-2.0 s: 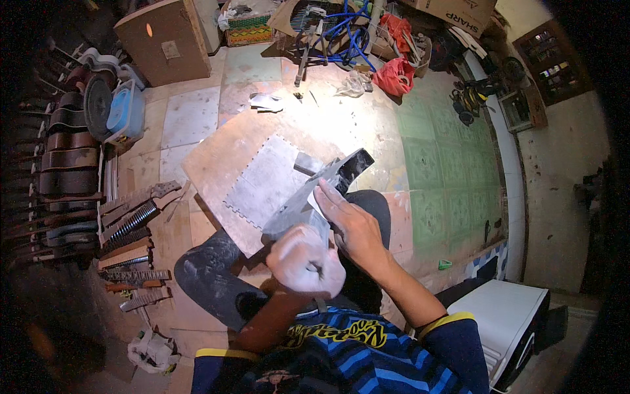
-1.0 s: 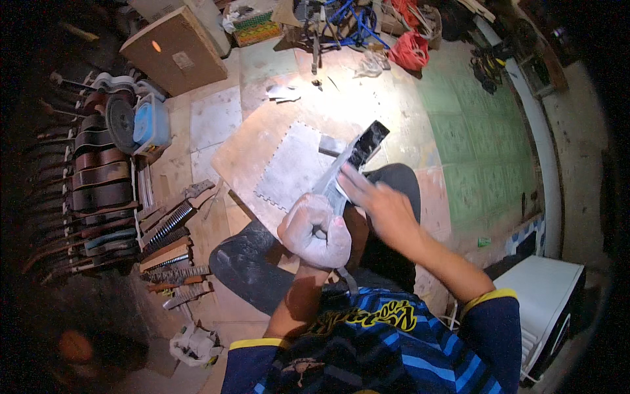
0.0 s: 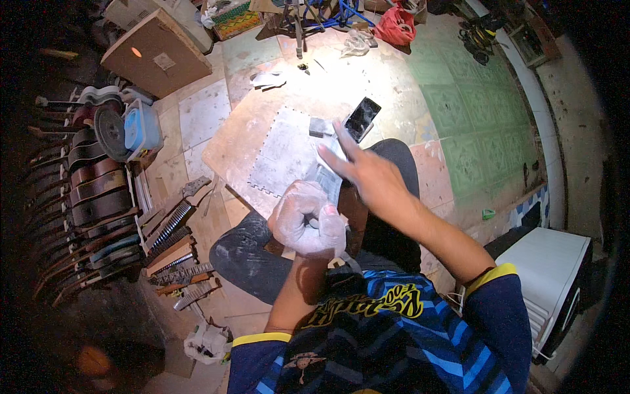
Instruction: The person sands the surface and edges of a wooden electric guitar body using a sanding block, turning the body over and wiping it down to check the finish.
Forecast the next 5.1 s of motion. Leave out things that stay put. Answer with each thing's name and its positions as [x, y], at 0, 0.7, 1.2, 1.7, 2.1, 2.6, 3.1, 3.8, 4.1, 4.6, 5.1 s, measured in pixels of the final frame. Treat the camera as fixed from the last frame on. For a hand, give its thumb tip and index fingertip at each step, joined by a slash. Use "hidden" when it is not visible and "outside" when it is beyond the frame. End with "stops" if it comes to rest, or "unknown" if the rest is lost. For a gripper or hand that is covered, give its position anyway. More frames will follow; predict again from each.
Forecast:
dark grey electric guitar body: [329, 171] [336, 168] [329, 178] [329, 178] [330, 177] [332, 174] [330, 176] [341, 162] [345, 156] [347, 162] [342, 167]
folded sandpaper pad: [330, 153] [360, 107] [360, 168] [366, 184] [375, 154] [376, 155] [370, 175] [356, 136] [352, 135] [337, 132] [342, 143]
left hand: [328, 201]/[323, 210] [333, 201]/[323, 210] [383, 233]/[375, 233] [396, 243]/[389, 242] [392, 245]/[384, 243] [367, 246]/[361, 241] [375, 249]/[368, 244] [328, 223]/[321, 218] [316, 218]/[313, 217] [314, 217]/[309, 215] [311, 215]/[306, 210]
right hand: [366, 177]/[328, 154] [380, 126]/[358, 95] [389, 178]/[358, 161] [392, 193]/[361, 184] [400, 168]/[370, 153] [395, 171]/[369, 146] [402, 174]/[363, 163] [369, 159]/[347, 128] [369, 159]/[347, 130] [360, 165]/[339, 131] [361, 165]/[341, 133]

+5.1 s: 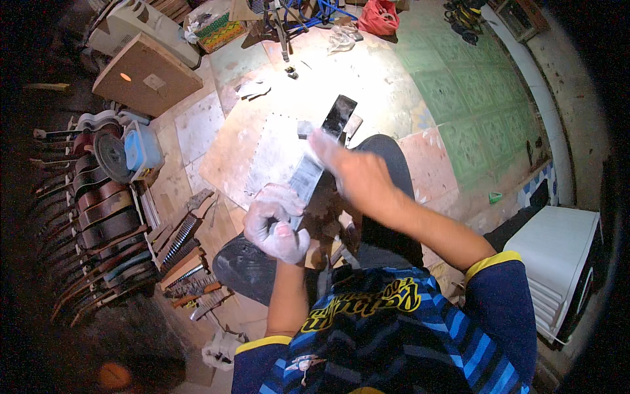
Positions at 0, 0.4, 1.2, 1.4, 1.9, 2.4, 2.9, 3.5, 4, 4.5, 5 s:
dark grey electric guitar body: [310, 171] [310, 175] [302, 175] [306, 174] [298, 180] [300, 180] [316, 171] [308, 163] [308, 163] [313, 165] [314, 174]
folded sandpaper pad: [319, 145] [320, 139] [317, 139] [319, 135] [319, 148] [318, 156] [324, 138] [322, 134] [326, 116] [317, 131] [323, 144]
left hand: [281, 223]/[283, 218] [289, 226]/[291, 221] [288, 219]/[293, 212] [297, 218]/[301, 211] [291, 221]/[297, 211] [299, 228]/[301, 222] [285, 221]/[287, 218] [241, 222]/[251, 215] [235, 208]/[247, 202] [259, 211]/[263, 206] [290, 218]/[289, 217]
right hand: [342, 164]/[317, 135] [341, 158]/[320, 127] [342, 171]/[316, 137] [341, 169]/[315, 137] [347, 180]/[318, 153] [348, 174]/[320, 144] [346, 150]/[315, 127] [343, 145]/[320, 120] [338, 132]/[320, 111] [335, 153]/[308, 126] [334, 166]/[312, 139]

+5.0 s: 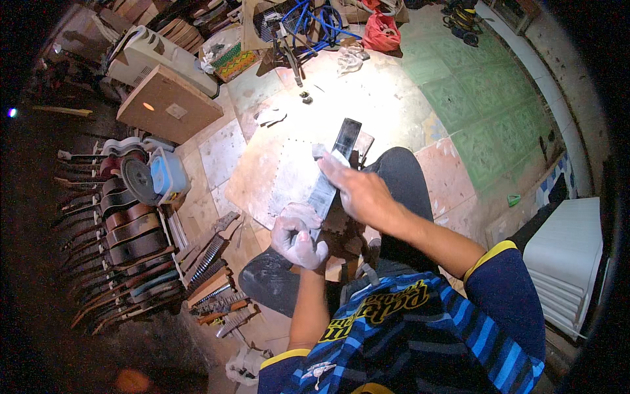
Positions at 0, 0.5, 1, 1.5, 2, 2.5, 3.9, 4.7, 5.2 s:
dark grey electric guitar body: [324, 188] [318, 189] [317, 189] [320, 197] [325, 180] [329, 185] [302, 163] [335, 194] [337, 178]
folded sandpaper pad: [335, 162] [333, 162] [325, 157] [315, 172] [323, 193] [317, 206] [343, 199] hidden hidden
left hand: [304, 227]/[304, 227] [298, 222]/[300, 222] [291, 221]/[293, 219] [298, 223]/[297, 220] [289, 227]/[292, 223] [294, 230]/[298, 226] [259, 159]/[253, 172] [262, 211]/[261, 207] [236, 206]/[240, 206]
right hand: [346, 181]/[324, 158] [350, 177]/[326, 150] [346, 181]/[320, 157] [346, 197]/[312, 178] [348, 204]/[312, 184] [346, 220]/[307, 199] [363, 219]/[341, 203] [196, 102]/[183, 90] [195, 60]/[202, 57]

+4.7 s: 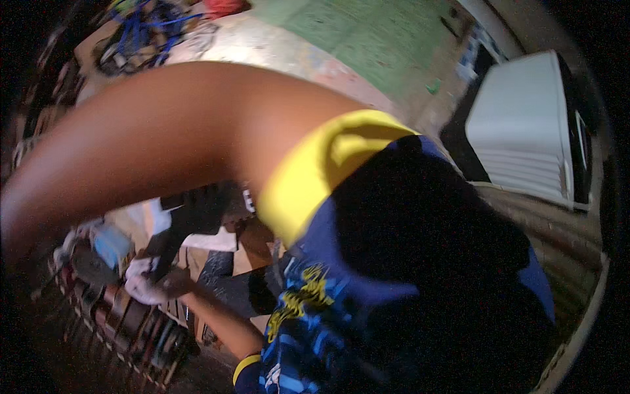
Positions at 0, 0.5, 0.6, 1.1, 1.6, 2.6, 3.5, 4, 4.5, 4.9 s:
dark grey electric guitar body: [202, 209] [196, 192] [191, 154] [167, 204] [159, 200] [178, 197] [163, 210] [162, 208] [165, 203] [164, 203]
folded sandpaper pad: hidden hidden hidden [167, 218] [168, 206] [177, 164] [175, 147] [162, 140] [166, 157] [162, 164]
left hand: [146, 266]/[147, 261] [131, 271]/[135, 268] [131, 267]/[136, 265] [148, 273]/[152, 268] [134, 273]/[140, 265] [152, 211]/[155, 215] [112, 256]/[113, 253] [122, 254]/[125, 257] [116, 254]/[117, 252] [110, 252]/[114, 252]
right hand: [46, 242]/[39, 233] [46, 177]/[51, 167] [53, 161]/[59, 150] [197, 230]/[169, 224] [196, 226]/[167, 216] [199, 172]/[172, 161] [199, 152]/[167, 146] [186, 149]/[151, 144] [186, 169]/[152, 157] [184, 175]/[150, 164]

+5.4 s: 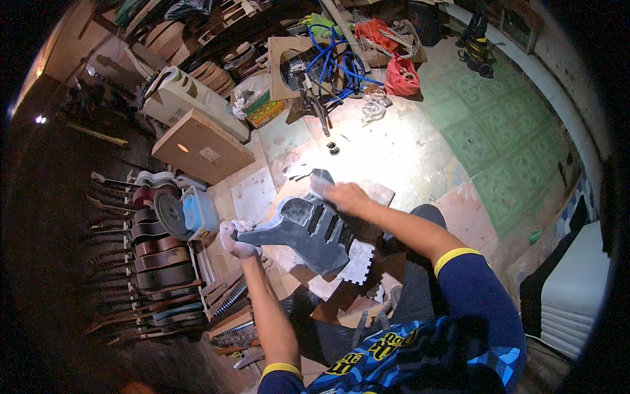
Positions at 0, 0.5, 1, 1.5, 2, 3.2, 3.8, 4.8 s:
dark grey electric guitar body: [309, 229] [303, 232] [310, 225] [315, 246] [312, 274] [307, 259] [306, 246] [328, 261]
folded sandpaper pad: [320, 185] [313, 208] [336, 166] [372, 183] [336, 216] [315, 289] [311, 276] [306, 287]
left hand: [226, 228]/[231, 231] [219, 232]/[224, 237] [225, 233]/[229, 239] [227, 295]/[234, 297] [236, 323]/[243, 326] [291, 259]/[300, 241] [333, 284]/[295, 257] [323, 282]/[285, 261]
right hand: [339, 199]/[317, 187] [331, 215]/[314, 209] [350, 178]/[335, 165] [378, 197]/[371, 183] [342, 229]/[335, 218] [316, 310]/[312, 292] [319, 283]/[307, 274] [331, 296]/[298, 285]

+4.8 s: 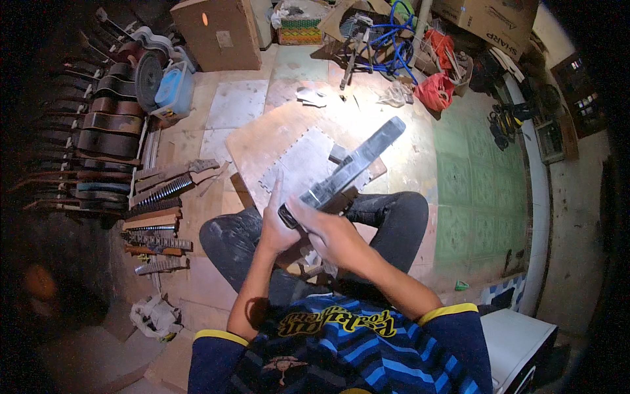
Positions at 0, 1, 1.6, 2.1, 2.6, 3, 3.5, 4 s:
dark grey electric guitar body: [325, 193] [338, 193] [340, 192] [339, 190] [341, 188] [340, 187] stops
folded sandpaper pad: [294, 209] [344, 190] [343, 202] [355, 185] [354, 183] [358, 194] [354, 196] [350, 193]
left hand: [307, 213]/[278, 171] [334, 220]/[307, 168] [332, 219]/[311, 167] [338, 211]/[319, 164] [344, 208]/[323, 162] [341, 212]/[330, 167] [339, 214]/[333, 176] [337, 212]/[332, 186]
right hand: [313, 232]/[290, 201] [359, 217]/[340, 188] [356, 222]/[337, 195] [371, 212]/[356, 184] [375, 201]/[358, 174] [372, 209]/[354, 182] [370, 215]/[352, 186] [369, 212]/[349, 186]

